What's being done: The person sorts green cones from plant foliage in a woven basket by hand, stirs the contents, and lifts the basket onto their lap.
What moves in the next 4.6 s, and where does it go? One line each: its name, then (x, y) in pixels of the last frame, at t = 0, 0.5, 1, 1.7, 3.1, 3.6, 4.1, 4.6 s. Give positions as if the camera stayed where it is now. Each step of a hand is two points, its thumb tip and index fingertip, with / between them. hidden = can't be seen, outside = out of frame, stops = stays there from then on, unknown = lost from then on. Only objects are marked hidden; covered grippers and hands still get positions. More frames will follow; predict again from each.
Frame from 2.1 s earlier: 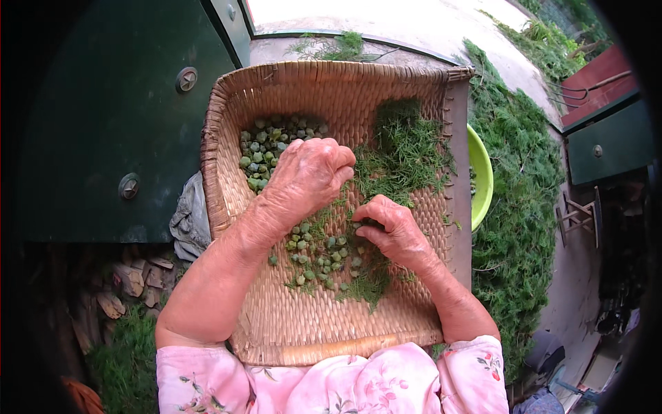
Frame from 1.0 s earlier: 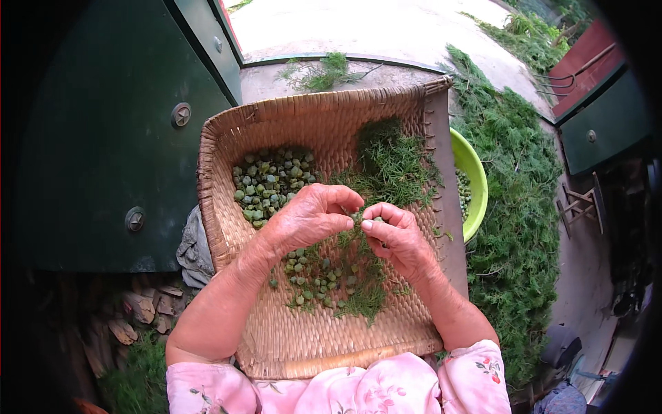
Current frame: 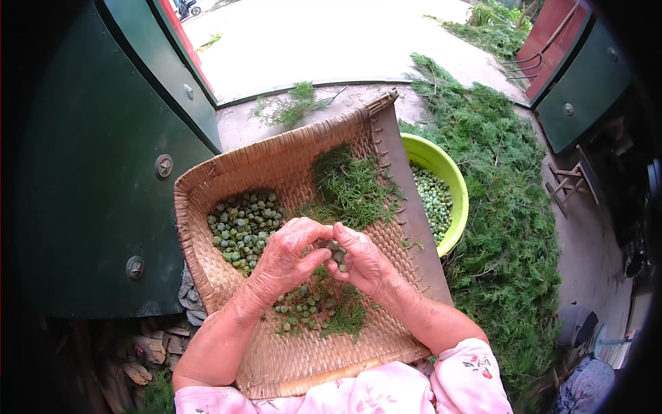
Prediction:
woven wicker basket: (316, 254) (319, 251) (317, 252) (332, 240) (352, 240) (350, 240) (346, 235) (352, 243)
handful of green cones: (337, 256) (424, 188) hidden hidden hidden hidden hidden hidden
left hand: (325, 251)/(329, 235) (222, 195)/(214, 178) (224, 199)/(215, 184) (222, 266)/(208, 237) (232, 314)/(251, 288) (234, 307)/(254, 286) (231, 306)/(249, 283) (242, 298)/(249, 269)
right hand: (340, 223)/(320, 234) (446, 173)/(425, 172) (455, 179)/(452, 180) (445, 195)/(436, 198) (449, 194)/(446, 195) (447, 203)/(444, 205) (444, 207)/(442, 211) (450, 216)/(448, 219)

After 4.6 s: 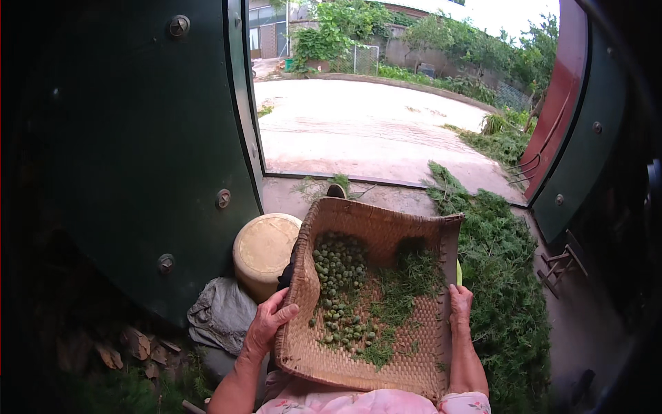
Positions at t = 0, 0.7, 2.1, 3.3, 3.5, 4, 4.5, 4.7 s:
woven wicker basket: (370, 300) (356, 285) (338, 293) stops
left hand: (294, 306)/(297, 292) (280, 319)/(283, 302) (278, 329)/(279, 308) (280, 329)/(283, 311) (277, 328)/(279, 311) stops
right hand: (449, 285)/(448, 289) (433, 258)/(433, 253) (291, 283)/(294, 278) (315, 354)/(312, 334) (334, 336)/(328, 321) (345, 291)/(344, 273) (327, 318)/(321, 296) (326, 317)/(318, 300)

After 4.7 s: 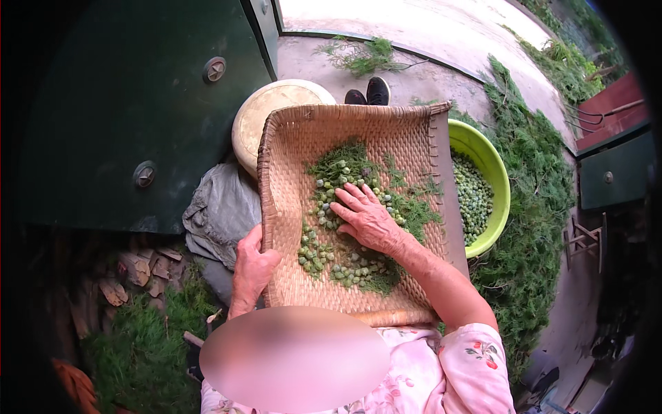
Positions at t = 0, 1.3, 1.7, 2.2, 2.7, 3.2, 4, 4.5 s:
woven wicker basket: (360, 212) (376, 221) (366, 222) (363, 215) (365, 213) (366, 215) (363, 211) (363, 211)
left hand: (274, 252)/(279, 230) (321, 181)/(303, 153) (275, 165)/(252, 148) (287, 175)/(275, 179) (288, 178)/(273, 179) (293, 176)/(272, 156) (351, 222)/(353, 215) (357, 229)/(356, 218)
right hand: (341, 229)/(334, 205) (311, 301)/(321, 297) (312, 300)/(310, 292) (335, 249)/(330, 240) (306, 233)/(309, 208) (380, 229)/(376, 220) (377, 234)/(378, 225) (393, 217)/(393, 206)

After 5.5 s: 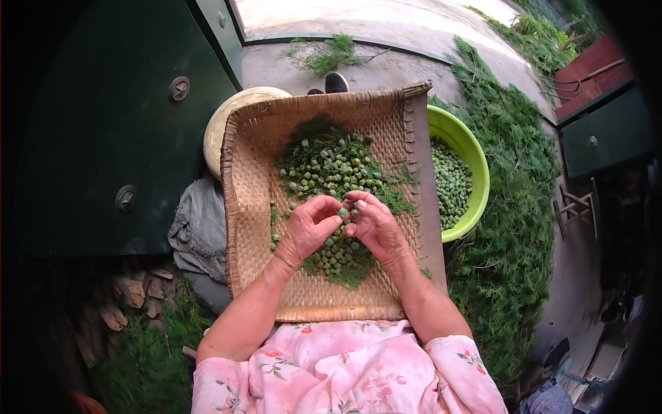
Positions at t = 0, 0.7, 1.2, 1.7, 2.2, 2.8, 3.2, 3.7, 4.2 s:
handful of green cones: (351, 214) (362, 219) (362, 219) (353, 221) (365, 218) (364, 219) (363, 219) (347, 224) (394, 203)
left hand: (338, 218)/(340, 207) (306, 205)/(309, 194) (304, 196)/(301, 187) (322, 210)/(321, 200) (288, 208)/(290, 197) (299, 214)/(300, 203) (297, 210)/(298, 200) (334, 219)/(335, 205) (301, 195)/(301, 186)
right hand: (362, 202)/(352, 196) (364, 201)/(353, 205) (368, 195)/(352, 205) (361, 198)/(346, 205) (372, 194)/(356, 204) (367, 197)/(355, 203) (367, 197)/(354, 204) (357, 198)/(335, 209) (416, 179)/(389, 181)

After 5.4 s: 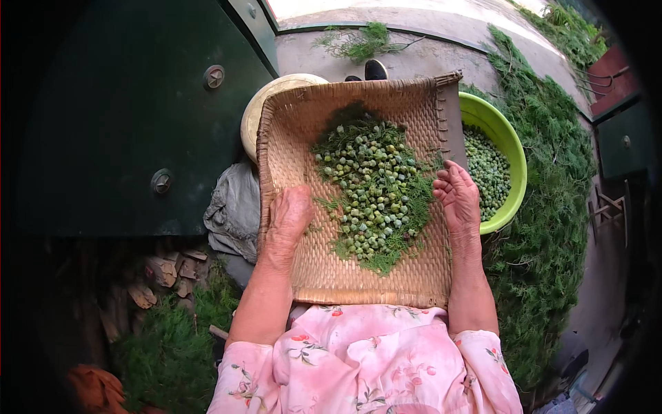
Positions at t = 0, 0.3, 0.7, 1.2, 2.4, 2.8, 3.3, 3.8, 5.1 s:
left hand: (301, 201)/(305, 202) (307, 218)/(309, 219) (310, 219)/(312, 218) (310, 225)/(316, 222) (320, 202)/(320, 190) (330, 223)/(328, 207) (339, 213)/(339, 206) (361, 197)/(366, 200) (357, 194)/(359, 191)
right hand: (454, 167)/(446, 162) (442, 171)/(435, 166) (429, 175)/(425, 168) (398, 191)/(393, 184) (375, 204)/(366, 202) (381, 206)/(374, 197) (387, 196)/(378, 189) (386, 196)/(379, 183) (399, 211)/(395, 204)

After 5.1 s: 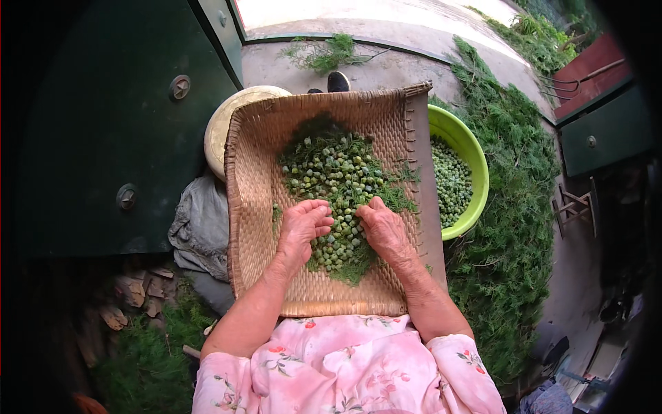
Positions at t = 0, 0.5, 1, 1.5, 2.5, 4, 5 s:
woven wicker basket: (333, 203) (333, 203) (333, 203) (333, 203) (340, 205) (256, 150) (260, 145)
left hand: (323, 206)/(326, 203) (325, 201)/(332, 205) (318, 193)/(338, 206) (313, 192)/(328, 201) (284, 193)/(273, 173) (239, 236)/(237, 223) (296, 300)/(290, 285)
right hand: (365, 221)/(361, 215) (369, 223)/(364, 221) (336, 224)/(326, 216) (358, 202)/(353, 195) (438, 194)/(438, 192) (387, 204)/(385, 193) (367, 292)/(366, 282)

